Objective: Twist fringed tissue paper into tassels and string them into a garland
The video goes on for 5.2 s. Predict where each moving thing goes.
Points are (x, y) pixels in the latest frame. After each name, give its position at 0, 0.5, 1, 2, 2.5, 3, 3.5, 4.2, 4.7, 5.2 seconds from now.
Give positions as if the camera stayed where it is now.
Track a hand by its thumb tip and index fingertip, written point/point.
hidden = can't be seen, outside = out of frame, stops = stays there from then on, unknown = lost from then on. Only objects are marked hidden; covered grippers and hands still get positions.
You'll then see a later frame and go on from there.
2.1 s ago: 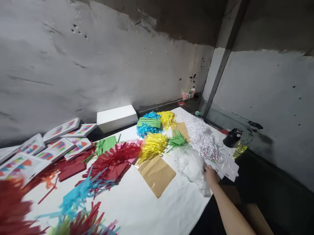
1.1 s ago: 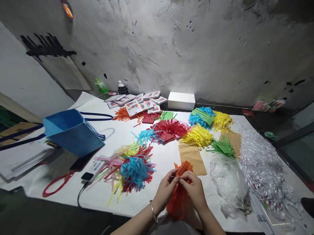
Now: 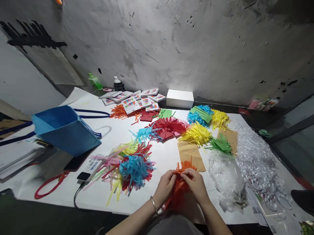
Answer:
stack of orange fringed tissue sheets: (181, 185) (176, 192) (177, 191) (184, 188) (136, 129) (129, 133) stops
orange fringed tissue tassel: hidden hidden hidden hidden (193, 172) (188, 175) (182, 179) (200, 179) (174, 184) (177, 182)
left hand: (177, 175)/(182, 175) (174, 183)/(183, 175) (172, 196)/(176, 190) (173, 192)/(173, 191) (116, 123)/(121, 120) (156, 156)/(157, 147) (183, 188)/(182, 183) (195, 193)/(194, 194) (161, 187)/(163, 179) (173, 194)/(174, 194)
right hand: (182, 173)/(180, 176) (184, 177)/(182, 176) (187, 179)/(186, 178) (209, 185)/(208, 184) (194, 163)/(191, 159) unknown

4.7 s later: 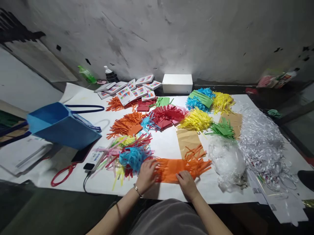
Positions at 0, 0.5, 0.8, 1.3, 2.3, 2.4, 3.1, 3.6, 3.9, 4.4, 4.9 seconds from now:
orange fringed tissue tassel: (172, 170) (176, 168) (176, 168) (175, 166) (175, 164) (175, 164) (174, 163) (175, 163) stops
left hand: (159, 173)/(161, 166) (172, 179)/(172, 179) (170, 169)/(171, 172) (171, 161)/(170, 164) (169, 163)/(169, 165) (170, 161)/(169, 163) (171, 166)/(173, 168) (169, 164)/(169, 164) (170, 166)/(171, 165) (171, 166)/(171, 167) (173, 164)/(173, 165)
right hand: (179, 178)/(175, 175) (181, 177)/(178, 178) (182, 171)/(181, 173) (180, 167)/(178, 166) (182, 163)/(182, 165) (182, 161)/(182, 163) (176, 166)/(175, 168) (182, 163)/(181, 163) (177, 166)/(177, 168) (178, 167)/(177, 168) (183, 162)/(181, 161)

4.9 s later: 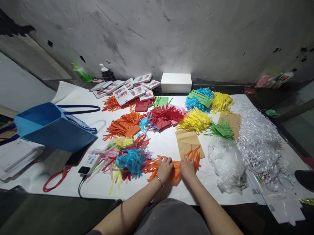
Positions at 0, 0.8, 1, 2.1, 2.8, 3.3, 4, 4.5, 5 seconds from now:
orange fringed tissue tassel: (176, 165) (174, 163) (180, 162) (197, 179) (199, 182) (200, 183) (203, 184) (198, 179) (190, 180)
left hand: (172, 166)/(173, 167) (173, 170)/(176, 169) (174, 174)/(177, 171) (215, 170)/(213, 166) (230, 173)/(223, 174) (222, 158)/(224, 159) (225, 158)/(224, 157) (215, 175)/(209, 166) (194, 187)/(190, 176)
right hand: (182, 164)/(180, 163) (178, 166)/(177, 168) (204, 158)/(200, 157) (230, 182)/(224, 178) (225, 175)/(220, 172) (231, 180)/(225, 179) (235, 182)/(228, 181) (217, 177)/(212, 181) (196, 190)/(191, 193)

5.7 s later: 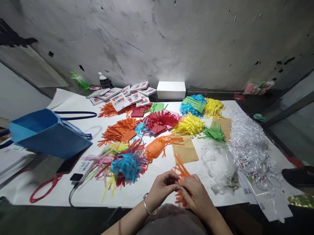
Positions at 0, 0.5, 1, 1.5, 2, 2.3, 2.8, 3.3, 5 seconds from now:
orange fringed tissue tassel: (181, 185) (181, 186) (178, 188) (175, 191) (130, 175) (120, 180) stops
orange fringed tissue tassel: (156, 148) (156, 148) (156, 148) (156, 148) (156, 148) (157, 141) (169, 163) (176, 172) (167, 173)
left hand: (182, 188)/(179, 182) (181, 183)/(181, 179) (175, 186)/(180, 187) (161, 194)/(168, 190) (119, 148)/(119, 144) (150, 142)/(150, 137) (168, 169)/(170, 164) (175, 168)/(176, 175) (162, 167)/(161, 169)
right hand: (182, 187)/(180, 194) (185, 183)/(181, 188) (182, 188)/(178, 187) (171, 190)/(167, 195) (164, 186)/(162, 177) (164, 191)/(159, 183) (174, 164)/(168, 160) (187, 170)/(178, 163) (167, 179)/(168, 173)

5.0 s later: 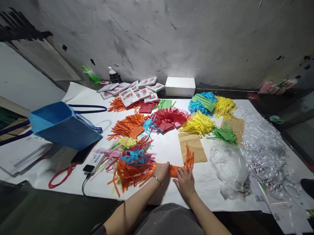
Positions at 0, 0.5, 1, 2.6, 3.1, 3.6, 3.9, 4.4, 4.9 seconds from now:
orange fringed tissue tassel: (174, 171) (174, 171) (176, 171) (175, 174) (173, 174) (174, 174) (175, 173) (174, 172) (182, 182)
left hand: (170, 165)/(168, 167) (171, 174)/(172, 175) (171, 166)/(169, 169) (169, 174)/(171, 175) (170, 174)/(171, 176) (169, 173)/(169, 176) (169, 173)/(171, 175) (174, 171)/(174, 176) (192, 173)/(190, 175)
right hand: (174, 177)/(175, 171) (179, 174)/(175, 172) (184, 170)/(182, 171) (184, 172)/(180, 172) (177, 173)/(174, 175) (183, 172)/(180, 174) (182, 170)/(180, 172) (178, 172)/(176, 174) (192, 174)/(188, 170)

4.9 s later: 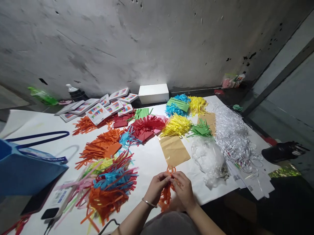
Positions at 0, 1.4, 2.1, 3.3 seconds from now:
orange fringed tissue tassel: (167, 189) (184, 186) (210, 182) (202, 180)
left hand: (172, 177)/(171, 180) (189, 174)/(187, 179) (215, 170)/(210, 175) (199, 166)/(197, 167)
right hand: (172, 178)/(169, 175) (188, 179)/(184, 177) (214, 177)/(208, 177) (204, 171)/(198, 175)

